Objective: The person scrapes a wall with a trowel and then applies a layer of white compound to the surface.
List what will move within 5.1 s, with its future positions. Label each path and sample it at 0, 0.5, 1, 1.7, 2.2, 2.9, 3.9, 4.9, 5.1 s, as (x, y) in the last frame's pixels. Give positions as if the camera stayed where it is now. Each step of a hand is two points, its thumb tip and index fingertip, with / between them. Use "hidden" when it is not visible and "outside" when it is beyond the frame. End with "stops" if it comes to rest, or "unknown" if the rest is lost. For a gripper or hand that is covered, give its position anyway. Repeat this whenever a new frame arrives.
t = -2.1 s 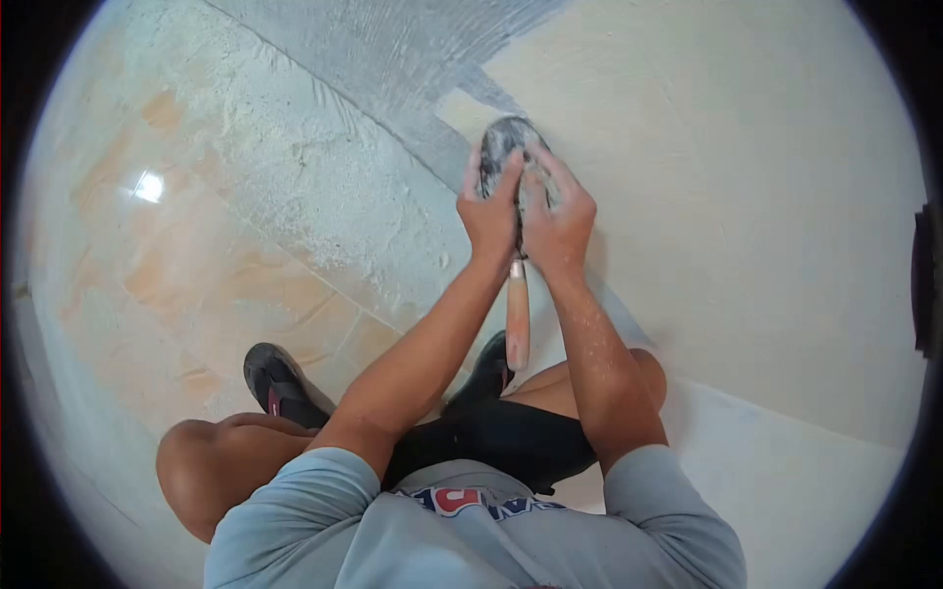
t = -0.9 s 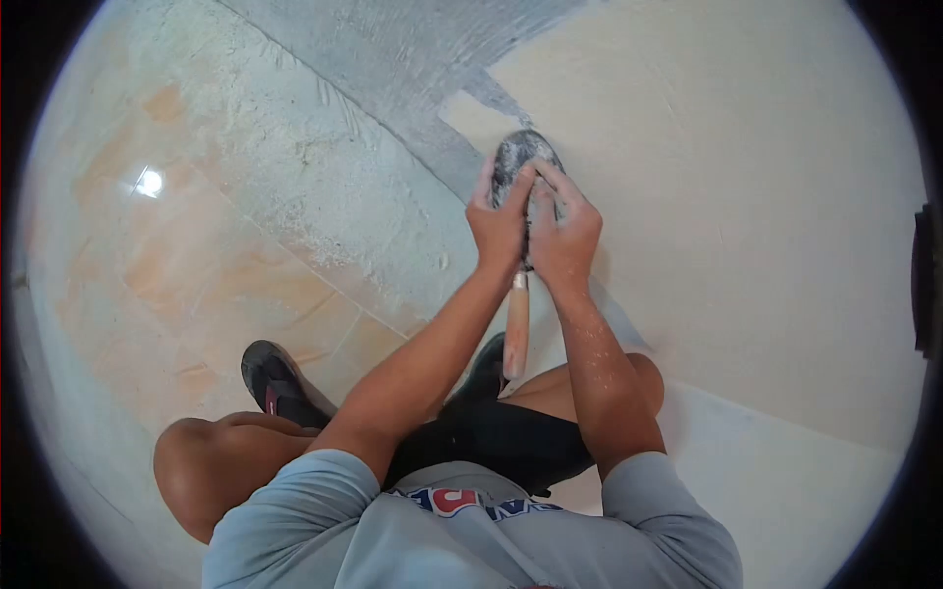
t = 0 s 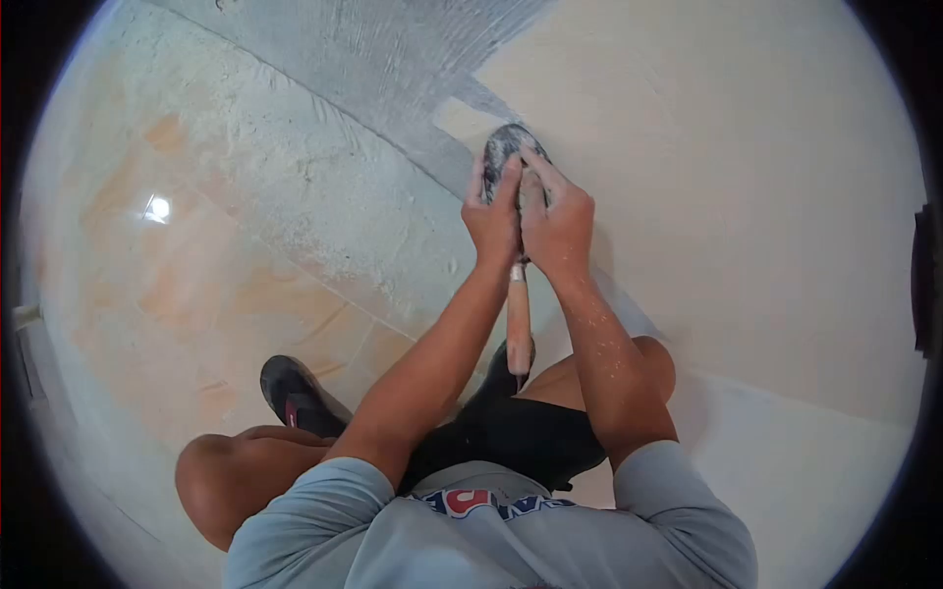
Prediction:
metal trowel with wooden handle: (517, 246) (509, 238) (520, 255) (507, 243) (527, 251) (516, 249) (510, 241) (552, 249) (546, 252)
left hand: (511, 160)/(491, 152) (507, 155)/(491, 141) (513, 169)/(489, 152) (504, 158)/(489, 151) (514, 165)/(494, 156) (513, 170)/(495, 162) (505, 159)/(490, 149) (559, 176)/(516, 156) (561, 174)/(516, 156)
right hand: (531, 170)/(524, 146) (526, 170)/(520, 144) (533, 186)/(527, 156) (519, 175)/(513, 147) (524, 177)/(520, 151) (524, 182)/(520, 156) (523, 177)/(515, 149) (568, 206)/(570, 183) (566, 205)/(566, 198)

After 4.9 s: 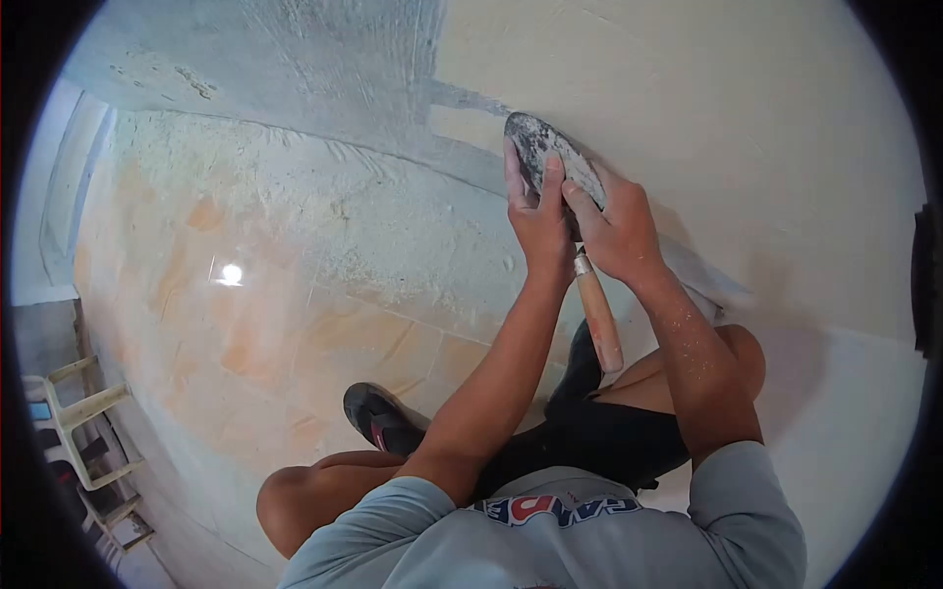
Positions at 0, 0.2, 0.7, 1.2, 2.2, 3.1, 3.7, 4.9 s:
metal trowel with wooden handle: (572, 237) (565, 243) (554, 234) (538, 229) (544, 228) (525, 221) stops
left hand: (554, 157)/(513, 146) (555, 155)/(514, 145) (540, 152)/(500, 143) (527, 146)/(492, 135) (525, 148)/(489, 139) (509, 141)/(475, 133) stops
right hand: (573, 187)/(573, 159) (569, 187)/(572, 178) (552, 184)/(554, 169) (540, 179)/(543, 155) (541, 182)/(540, 160) (521, 171)/(526, 154) (518, 170)/(525, 153) (519, 175)/(523, 147)

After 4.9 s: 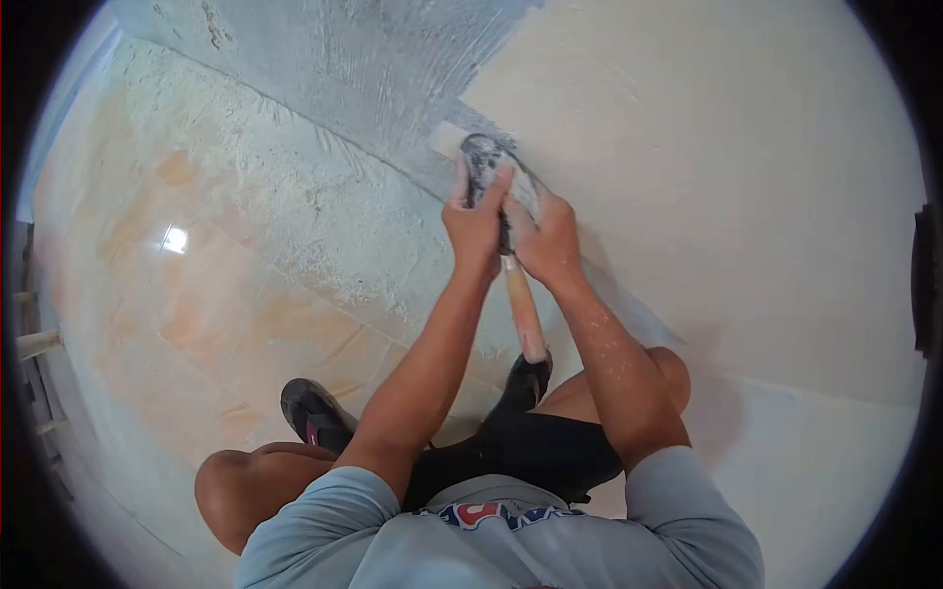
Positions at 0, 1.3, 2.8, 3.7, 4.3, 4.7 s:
metal trowel with wooden handle: (504, 243) (508, 246) (494, 233) (485, 222) (482, 228) (494, 234)
left hand: (507, 172)/(470, 157) (506, 172)/(472, 160) (489, 161)/(461, 153) (489, 154)/(454, 149) (482, 157)/(446, 152) (495, 162)/(460, 155)
right hand: (511, 201)/(518, 177) (510, 198)/(512, 179) (495, 188)/(500, 177) (494, 178)/(492, 153) (481, 182)/(488, 152) (494, 185)/(493, 159)

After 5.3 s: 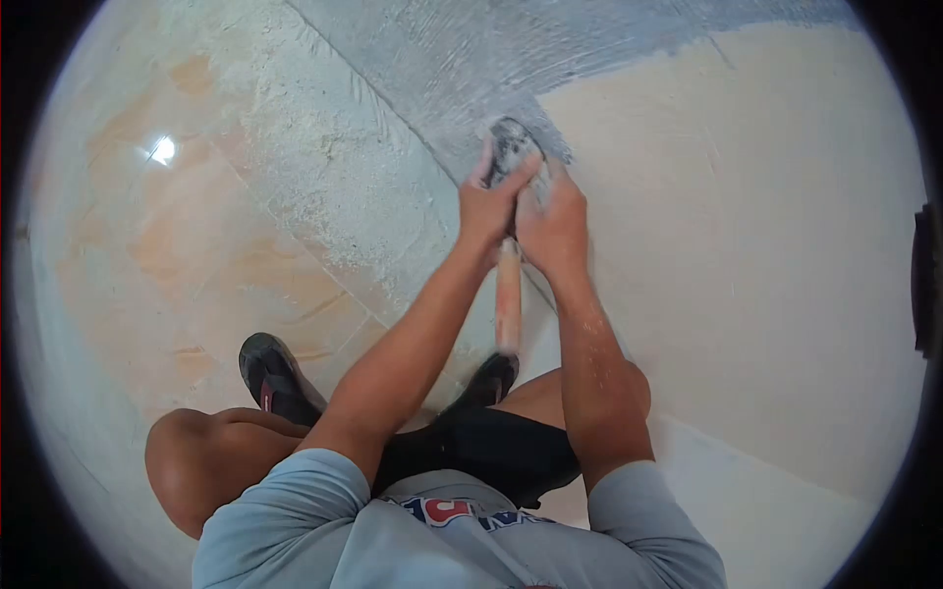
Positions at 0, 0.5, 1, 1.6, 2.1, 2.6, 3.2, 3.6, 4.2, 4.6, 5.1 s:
metal trowel with wooden handle: (510, 230) (522, 243) (527, 247) (516, 241) (518, 242) (518, 244) (509, 230) (541, 255) (531, 256) (492, 223) (516, 251)
left hand: (537, 162)/(496, 143) (549, 170)/(506, 150) (557, 176)/(518, 155) (547, 169)/(511, 147) (545, 168)/(510, 149) (547, 168)/(512, 146) (538, 158)/(501, 137) (564, 184)/(527, 159) (553, 178)/(521, 156) (514, 154)/(487, 139) (544, 174)/(517, 158)
right hand: (533, 188)/(539, 157) (544, 196)/(551, 163) (551, 205)/(556, 172) (550, 197)/(558, 168) (540, 196)/(553, 162) (541, 197)/(552, 160) (531, 185)/(543, 149) (563, 214)/(580, 154) (552, 208)/(559, 151) (514, 176)/(519, 131) (540, 203)/(549, 147)

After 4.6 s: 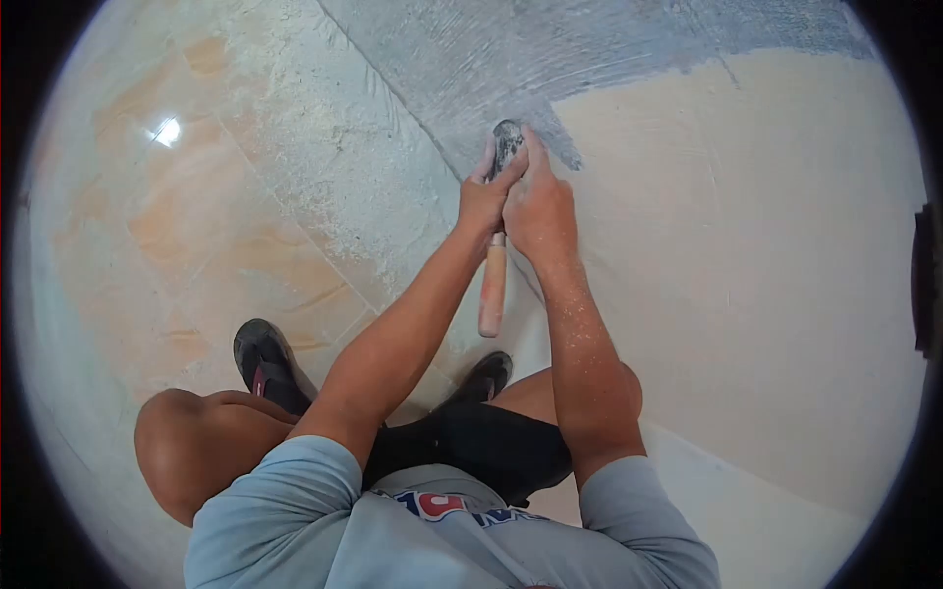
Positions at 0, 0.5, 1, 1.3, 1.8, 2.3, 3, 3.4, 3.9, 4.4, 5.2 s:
metal trowel with wooden handle: (500, 224) (522, 252) (502, 229) (534, 255) (518, 244) (510, 238) (520, 260) (515, 259) (480, 237) (529, 254) (554, 257)
left hand: (526, 157)/(499, 141) (554, 179)/(527, 162) (533, 162)/(509, 146) (560, 179)/(529, 161) (539, 167)/(518, 152) (530, 165)/(508, 153) (544, 188)/(527, 176) (524, 179)/(519, 170) (481, 164)/(481, 146) (570, 217)/(523, 179) (599, 217)/(544, 164)
right hand: (525, 178)/(533, 135) (549, 207)/(561, 152) (532, 183)/(539, 137) (555, 201)/(564, 153) (538, 188)/(547, 147) (529, 188)/(537, 140) (540, 228)/(561, 170) (531, 232)/(536, 177) (512, 201)/(508, 140) (548, 222)/(537, 173) (575, 223)/(564, 211)

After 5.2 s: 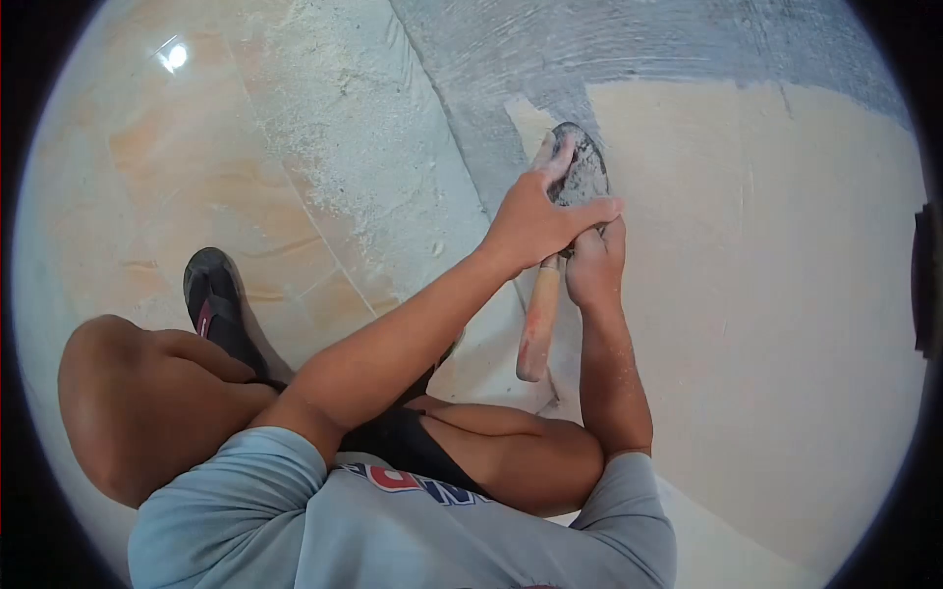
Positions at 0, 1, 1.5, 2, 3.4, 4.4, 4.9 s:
metal trowel with wooden handle: (556, 247) (548, 236) (542, 231) (539, 233) (527, 220) (531, 228) (514, 209)
left hand: (617, 212)/(563, 146) (602, 182)/(551, 134) (600, 185)/(550, 135) (598, 192)/(550, 141) (559, 144)/(553, 165) (556, 141)/(551, 165) (541, 135)/(534, 164)
right hand: (586, 215)/(576, 200) (568, 193)/(557, 181) (568, 203)/(561, 188) (563, 201)/(555, 189) (561, 206)/(574, 155) (552, 203)/(562, 155) (543, 189)/(556, 139)

